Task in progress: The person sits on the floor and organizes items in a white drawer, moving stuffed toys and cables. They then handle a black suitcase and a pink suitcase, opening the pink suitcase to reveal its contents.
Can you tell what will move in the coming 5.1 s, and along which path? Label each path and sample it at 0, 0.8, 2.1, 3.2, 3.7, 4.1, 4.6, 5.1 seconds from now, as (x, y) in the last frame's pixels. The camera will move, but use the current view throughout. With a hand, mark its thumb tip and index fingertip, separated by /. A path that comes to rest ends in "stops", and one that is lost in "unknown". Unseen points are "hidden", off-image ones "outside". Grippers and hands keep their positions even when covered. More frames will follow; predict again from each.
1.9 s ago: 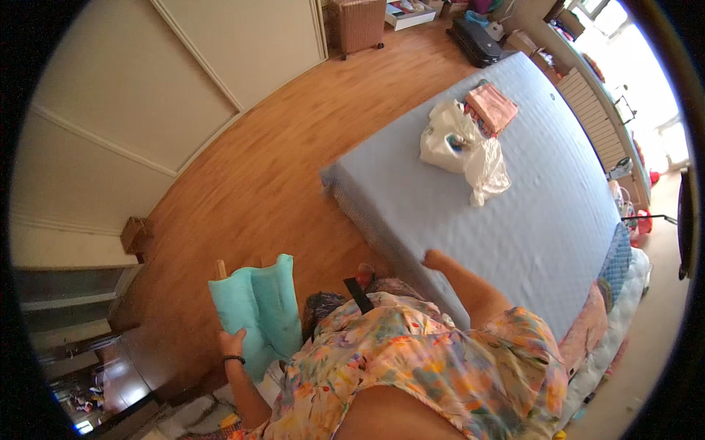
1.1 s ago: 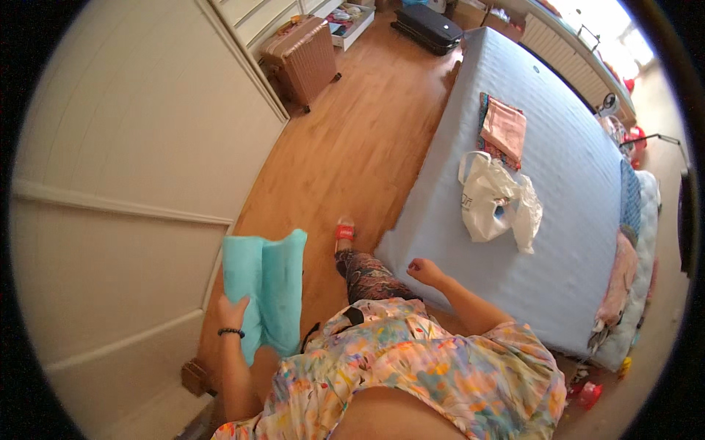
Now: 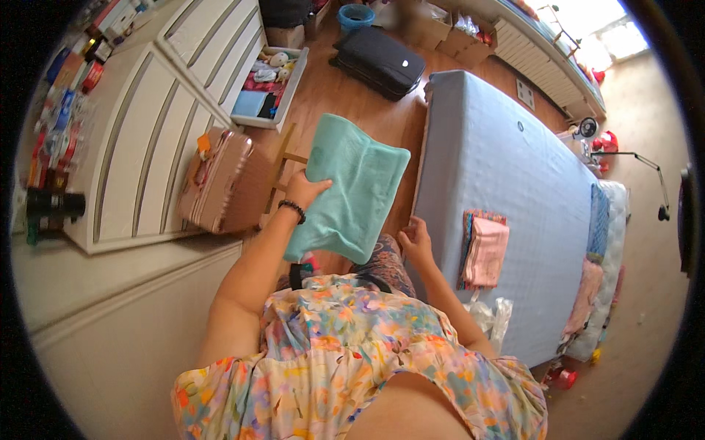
wooden stool with teal cushion: (342, 189) (359, 81) (371, 167) (352, 149) stops
small crumpled whitish plastic bag: (264, 75) (264, 75) (264, 75) (264, 75) (264, 75) (264, 75) (263, 68) (269, 61)
left hand: (329, 183)/(319, 176) (362, 85)/(350, 84) (369, 159)/(366, 161) (293, 70)/(292, 72) (237, 84)/(237, 84) stops
right hand: (400, 233)/(412, 218) (372, 62)/(362, 49) (381, 151)/(377, 152) (327, 92)/(321, 86) (292, 104)/(283, 100) (287, 100)/(279, 93) (273, 72)/(269, 67) (270, 60)/(270, 59)

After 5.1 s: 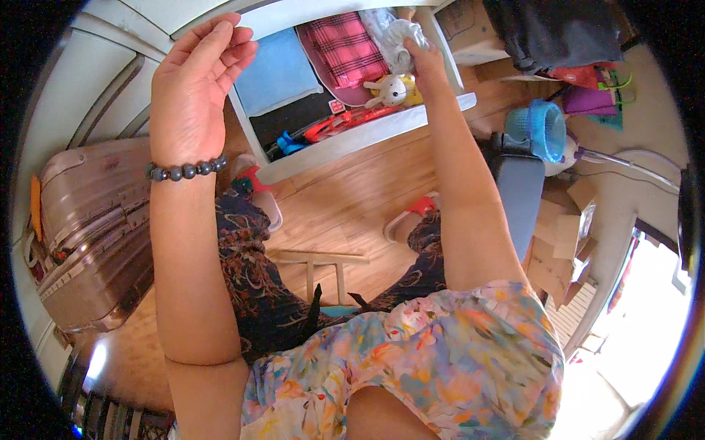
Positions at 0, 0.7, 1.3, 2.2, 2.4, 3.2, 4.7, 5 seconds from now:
small crumpled whitish plastic bag: (401, 42) (387, 41) stops
small plush rabbit in yellow: (397, 91) (397, 91) (397, 91) (397, 91) (397, 91) (396, 71) (390, 84) (390, 84)
large white plush rabbit: (422, 55) (422, 55) (422, 55) (422, 55) (422, 55) (422, 55) (376, 32) (380, 31)
blue and clear plastic bag: (439, 72) (439, 72) (439, 72) (439, 72) (439, 72) (439, 72) (439, 72) (438, 51)
left hand: (219, 28)/(233, 19) (224, 27)/(240, 16) (230, 15)/(244, 12) (219, 23)/(232, 14) (219, 24)/(230, 14) (229, 23)/(241, 13) (270, 27)/(278, 20) (265, 26)/(273, 21)
right hand: (406, 39)/(407, 36) (354, 125)/(354, 115) (339, 121)/(348, 116) (300, 152)/(314, 139) (297, 158)/(310, 143) (371, 82)/(379, 77) (354, 59)/(373, 45) (387, 55)/(413, 47)

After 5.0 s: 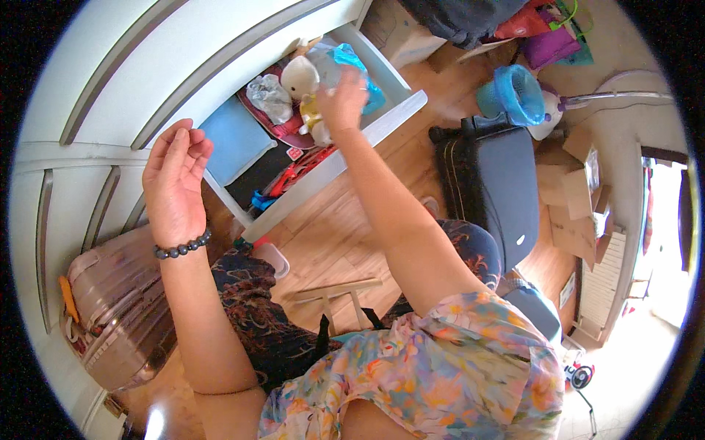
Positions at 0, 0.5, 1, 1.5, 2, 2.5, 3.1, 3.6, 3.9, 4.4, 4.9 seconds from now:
white drawer with bags: (245, 60) (245, 60) (245, 60) (245, 60) (245, 60) (245, 60) (245, 60) (259, 61) (261, 60) (267, 73) (269, 87)
blue and clear plastic bag: (350, 73) (335, 82) (337, 79) (341, 77) (339, 64) (388, 91) (366, 95) stops
right hand: (323, 88)/(344, 72) (297, 122)/(294, 90) (297, 121)/(297, 96) (293, 122)/(301, 100) (332, 91)/(333, 82) (356, 97)/(375, 78) (273, 38)/(278, 40) (287, 52)/(283, 51) (293, 56)/(288, 55) (305, 69)/(300, 70) (325, 91)/(321, 92)

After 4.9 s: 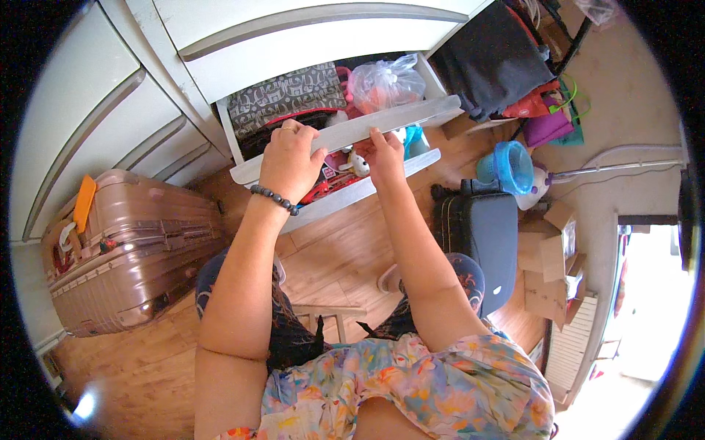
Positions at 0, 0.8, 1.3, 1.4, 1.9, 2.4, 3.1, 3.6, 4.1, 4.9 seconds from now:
white drawer with bags: (336, 110) (344, 123) (346, 127) (347, 126) (345, 129) (345, 129) (345, 138) stops
gray patterned pouch with red zipper: (286, 99) (286, 99) (286, 99) (286, 99) (286, 99) (307, 141) (307, 120) (321, 99) (298, 102) (308, 109)
clear plastic bag with orange contents: (386, 86) (386, 86) (386, 86) (386, 86) (386, 86) (386, 86) (386, 86) (386, 86) (386, 86) (432, 116)
left hand: (322, 150)/(315, 135) (331, 168)/(323, 160) (338, 181)/(328, 176) (341, 184)/(329, 181) (345, 190)/(333, 188) (312, 176)/(304, 159) (259, 107)/(252, 106) (296, 125)/(283, 102) (258, 109)/(253, 107) (268, 114)/(262, 112)
right hand: (375, 128)/(369, 128) (388, 155)/(383, 155) (394, 169)/(388, 169) (394, 171)/(389, 171) (398, 178)/(392, 178) (403, 180)/(407, 183) (357, 157)/(366, 140) (325, 89)/(313, 82) (326, 181)/(319, 170) (443, 115)/(451, 109)

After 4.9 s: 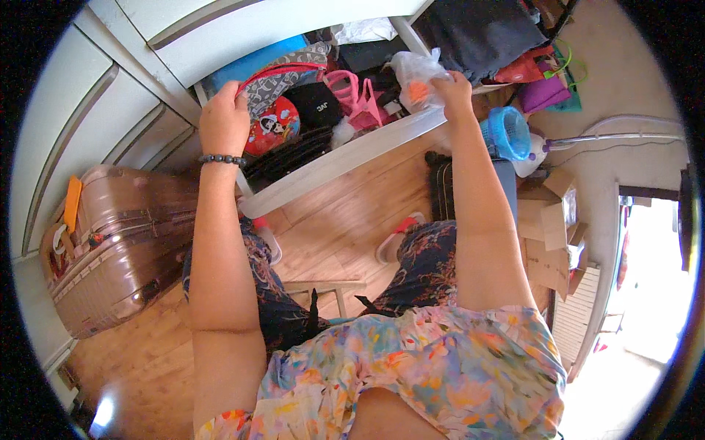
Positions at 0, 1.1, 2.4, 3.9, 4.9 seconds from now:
gray patterned pouch with red zipper: (284, 79) (290, 82) (290, 112) stops
clear plastic bag with orange contents: (420, 81) (399, 88) stops
left hand: (245, 90)/(240, 89) (251, 95)/(248, 90) (310, 152)/(308, 130) (313, 153)/(311, 135) (314, 129)/(307, 120)
right hand: (431, 79)/(440, 73) (393, 102)/(397, 81) (350, 75)/(357, 59) (370, 67)/(376, 56) (357, 53)/(352, 56)

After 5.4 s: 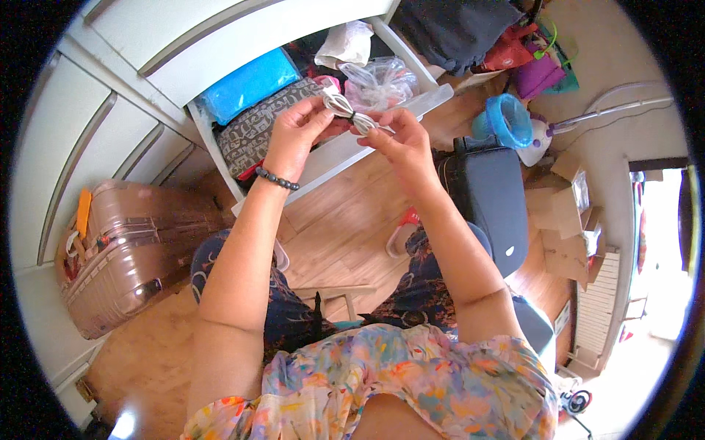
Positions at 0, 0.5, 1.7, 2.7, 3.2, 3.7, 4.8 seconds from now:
coiled white USB cable: (349, 113) (355, 117) (343, 117) (348, 117) (337, 114) (335, 118) (250, 101)
left hand: (330, 111)/(338, 100) (345, 122)/(348, 112) (317, 111)/(320, 97) (316, 100)/(326, 94) (316, 105)/(321, 98) (328, 114)/(330, 109) (256, 95)/(264, 94)
right hand: (370, 131)/(370, 123) (370, 132)/(365, 127) (354, 137)/(359, 119) (350, 137)/(355, 129) (351, 129)/(348, 123) (346, 137)/(347, 125) (314, 72)/(317, 69)

